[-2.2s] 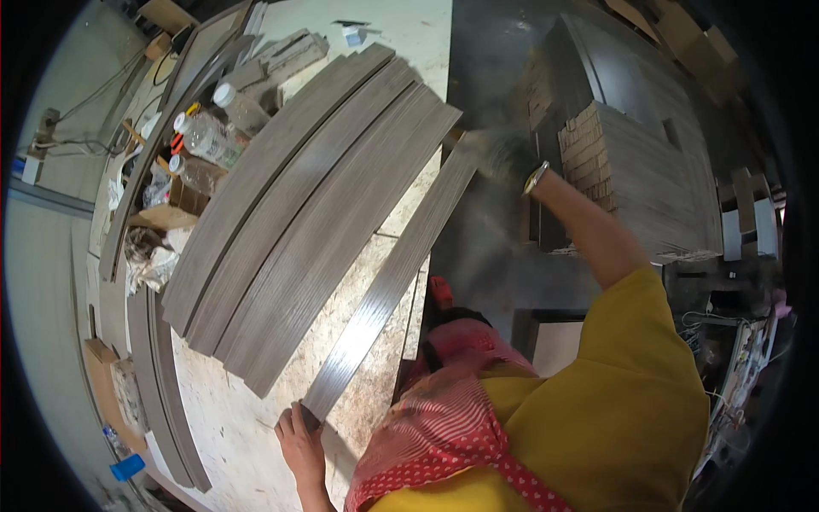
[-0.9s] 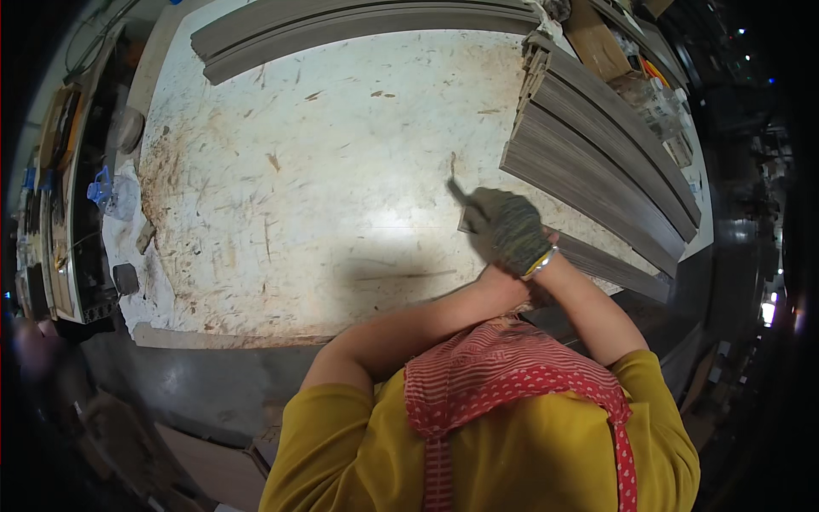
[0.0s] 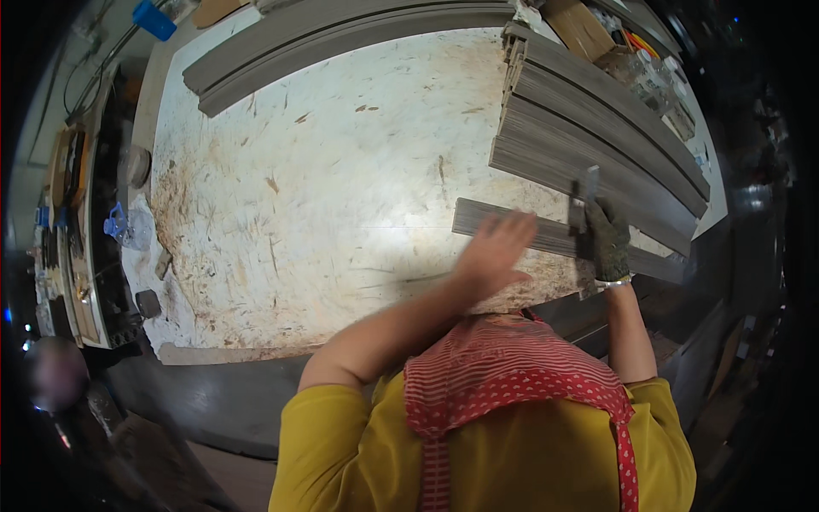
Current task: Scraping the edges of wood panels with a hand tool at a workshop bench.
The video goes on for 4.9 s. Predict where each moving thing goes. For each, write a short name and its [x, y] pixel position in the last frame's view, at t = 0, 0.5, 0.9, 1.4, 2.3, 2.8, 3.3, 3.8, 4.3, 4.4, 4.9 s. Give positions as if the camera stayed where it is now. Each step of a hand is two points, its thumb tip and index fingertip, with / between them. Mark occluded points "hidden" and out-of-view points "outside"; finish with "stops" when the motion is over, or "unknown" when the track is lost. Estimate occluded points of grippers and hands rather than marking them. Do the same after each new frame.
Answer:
thin metal scraper blade: [590, 187] [600, 219] [613, 258] [595, 263] [453, 265] [574, 236] [573, 233] [497, 249] [546, 239] [577, 252] [673, 300]
grey wood-grain plank: [582, 243] [588, 248] [593, 261] [581, 272] [573, 267] [567, 258] [569, 254] [591, 264] [572, 252] [558, 251] [568, 252]
left hand: [528, 278]/[533, 225] [460, 235]/[465, 196] [444, 253]/[454, 240] [443, 305]/[456, 272] [443, 278]/[441, 216] [446, 267]/[439, 246] [438, 264]/[423, 263] [473, 267]/[482, 221] [423, 248]/[438, 205] [402, 244]/[418, 200] [464, 239]/[487, 196]
right hand: [587, 205]/[588, 203] [597, 231]/[592, 233] [609, 273]/[601, 267] [598, 278]/[590, 276] [467, 282]/[471, 277] [575, 252]/[581, 254] [574, 251]/[579, 256] [509, 268]/[510, 263] [557, 263]/[559, 254] [628, 279]/[630, 271] [668, 302]/[667, 302]

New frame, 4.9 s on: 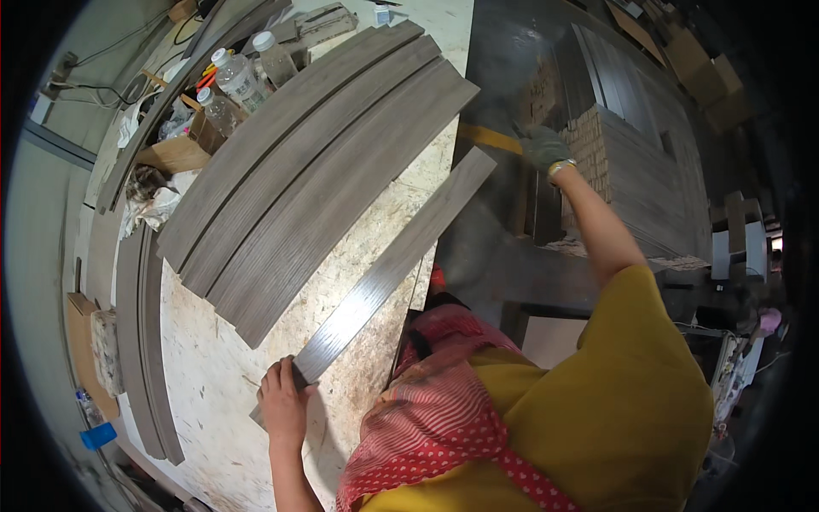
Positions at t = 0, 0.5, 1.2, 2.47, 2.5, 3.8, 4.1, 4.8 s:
thin metal scraper blade: [520, 132] [436, 234] [305, 385] [445, 221] [439, 222] [451, 137] [430, 165] [365, 250]
grey wood-grain plank: [384, 275] [343, 347] [183, 372] [158, 347] [155, 345] hidden hidden hidden
left hand: [315, 389]/[286, 357] [331, 413]/[292, 397] [194, 412]/[179, 415] [169, 379]/[157, 385] [164, 378]/[153, 385] [324, 411]/[294, 391] [312, 418]/[282, 396] [309, 418]/[280, 399]
right hand: [518, 142]/[520, 140] [544, 138]/[538, 122] [323, 384]/[320, 376] [457, 237]/[460, 237] [451, 240]/[453, 239] [463, 160]/[465, 155] [481, 128]/[482, 122] [443, 170]/[447, 165]

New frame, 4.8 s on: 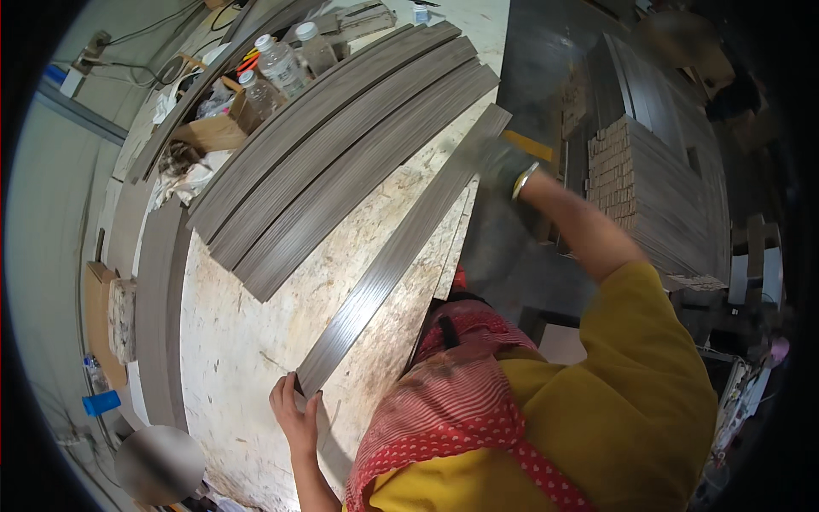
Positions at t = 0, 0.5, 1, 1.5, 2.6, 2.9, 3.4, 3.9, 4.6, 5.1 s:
thin metal scraper blade: [393, 233] [337, 298] [315, 367] hidden [466, 156] [467, 184] [412, 187] [330, 335] [395, 227] [437, 160]
grey wood-grain plank: [402, 247] [370, 290] [377, 290] [380, 284] [174, 345] [193, 325] [174, 315] [174, 315] hidden hidden
grey wood-grain plank: hidden hidden hidden hidden [361, 188] [361, 188] [361, 188] [394, 238] [414, 245] [423, 223]
left hand: [319, 398]/[293, 375] [276, 379]/[311, 381] [291, 384]/[323, 377] [274, 422]/[286, 421] [209, 424]/[190, 421] [191, 368]/[180, 368] [269, 308]/[236, 281] [346, 348]/[293, 327] [339, 391]/[314, 361] [315, 400]/[295, 383]
right hand: [474, 165]/[478, 161] [364, 309]/[357, 302] [334, 368]/[334, 360] [451, 196]/[451, 187] [475, 171]/[481, 172] [477, 197]/[486, 202] [423, 194]/[430, 198] [355, 332]/[362, 330] [435, 227]/[433, 217] [467, 159]/[469, 158]

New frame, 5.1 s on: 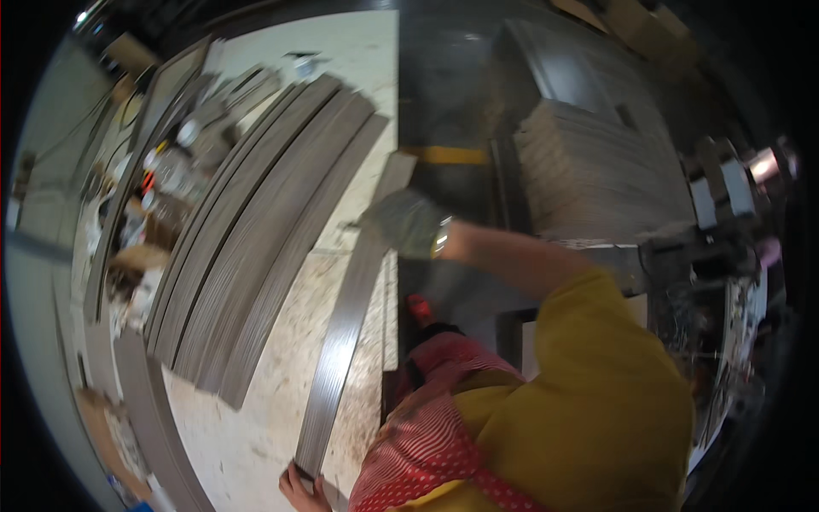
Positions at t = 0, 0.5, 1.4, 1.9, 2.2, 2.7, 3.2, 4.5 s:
thin metal scraper blade: [352, 225] [373, 191] [327, 296] [356, 221] [373, 183] [358, 205] [347, 216] [395, 178]
grey wood-grain plank: [354, 297] [322, 371] [331, 392] [335, 360] [329, 354] [323, 356] [314, 371] [252, 439]
left hand: [316, 476]/[293, 467] [296, 479]/[309, 471] [318, 490]/[324, 484] [299, 506]/[301, 500] [280, 505]/[284, 501] [271, 506]/[274, 503] [278, 470]/[257, 459] [286, 489]/[250, 484]
right hand: [381, 215]/[384, 212] [385, 213]/[386, 207] [346, 306]/[334, 297] [369, 240]/[369, 233] [390, 193]/[387, 186] [366, 208]/[370, 204] [357, 225]/[368, 219] [403, 191]/[415, 196]

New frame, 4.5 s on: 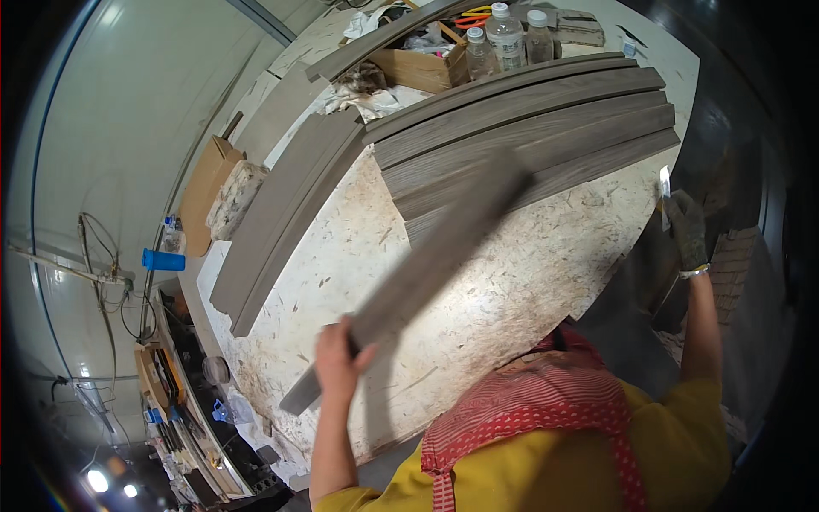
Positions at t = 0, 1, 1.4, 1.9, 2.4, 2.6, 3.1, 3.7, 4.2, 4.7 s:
thin metal scraper blade: [665, 186] [581, 208] [555, 233] [526, 260] [668, 175] [668, 176] [670, 182] [456, 311] [452, 324] [537, 280]
grey wood-grain plank: [416, 282] [298, 219] hidden hidden hidden hidden hidden hidden hidden hidden
grey wood-grain plank: [550, 179] [542, 184] [558, 233] [553, 274] [567, 258] [565, 256] [551, 271] [516, 286] [536, 293] [528, 297]
left hand: [372, 347]/[345, 318] [433, 253]/[411, 226] [469, 323]/[435, 284] [441, 371]/[428, 341] [409, 372]/[400, 341] [405, 369]/[395, 338] [411, 364]/[406, 344] [404, 319]/[438, 322] [411, 367]/[417, 360] [368, 387]/[372, 378]
right hand: [666, 199]/[667, 210] [589, 219]/[593, 233] [501, 285]/[499, 281] [551, 275]/[549, 267] [674, 199]/[675, 188] [661, 198]/[659, 194] [672, 208]/[670, 196] [469, 332]/[474, 325] [489, 312]/[494, 308] [594, 240]/[596, 239]

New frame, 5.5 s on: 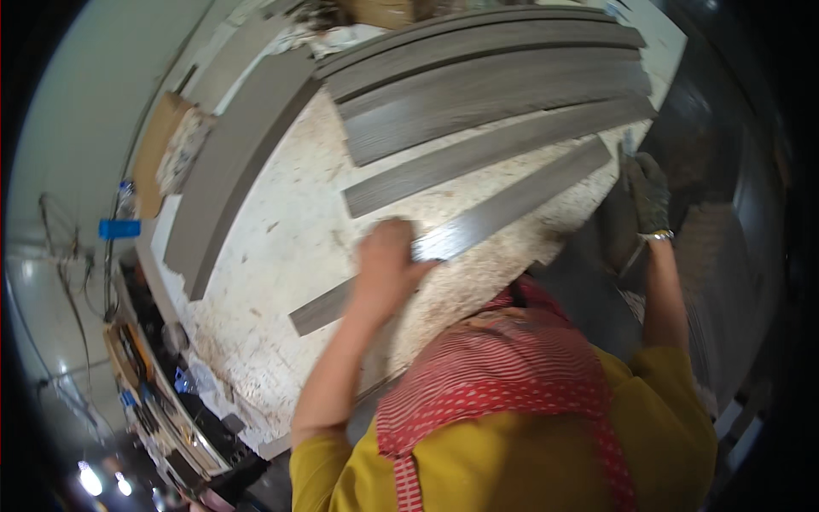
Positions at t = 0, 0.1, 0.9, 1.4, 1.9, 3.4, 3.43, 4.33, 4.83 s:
thin metal scraper blade: [624, 156] [621, 141] [590, 170] [473, 173] hidden [468, 191] [437, 217] [450, 238] [547, 185]
grey wood-grain plank: [461, 233] [453, 240] [246, 201] [249, 191] stops
grey wood-grain plank: [496, 145] [496, 145] [496, 145] [512, 158] [521, 197] [490, 212] [491, 213] [490, 215] [477, 223]
left hand: [418, 264]/[398, 231] [444, 265]/[424, 228] [242, 216]/[232, 204] [387, 243]/[355, 194] [402, 304]/[383, 270] [341, 283]/[367, 302] [343, 285]/[372, 303] [346, 326]/[346, 319] [314, 339]/[315, 331]
right hand: [628, 159]/[628, 163] [626, 156]/[624, 155] [591, 188]/[594, 200] [480, 192]/[481, 189] [464, 231]/[466, 222] [505, 216]/[486, 196] [469, 238]/[440, 217] [489, 238]/[486, 224] [584, 163]/[578, 152]

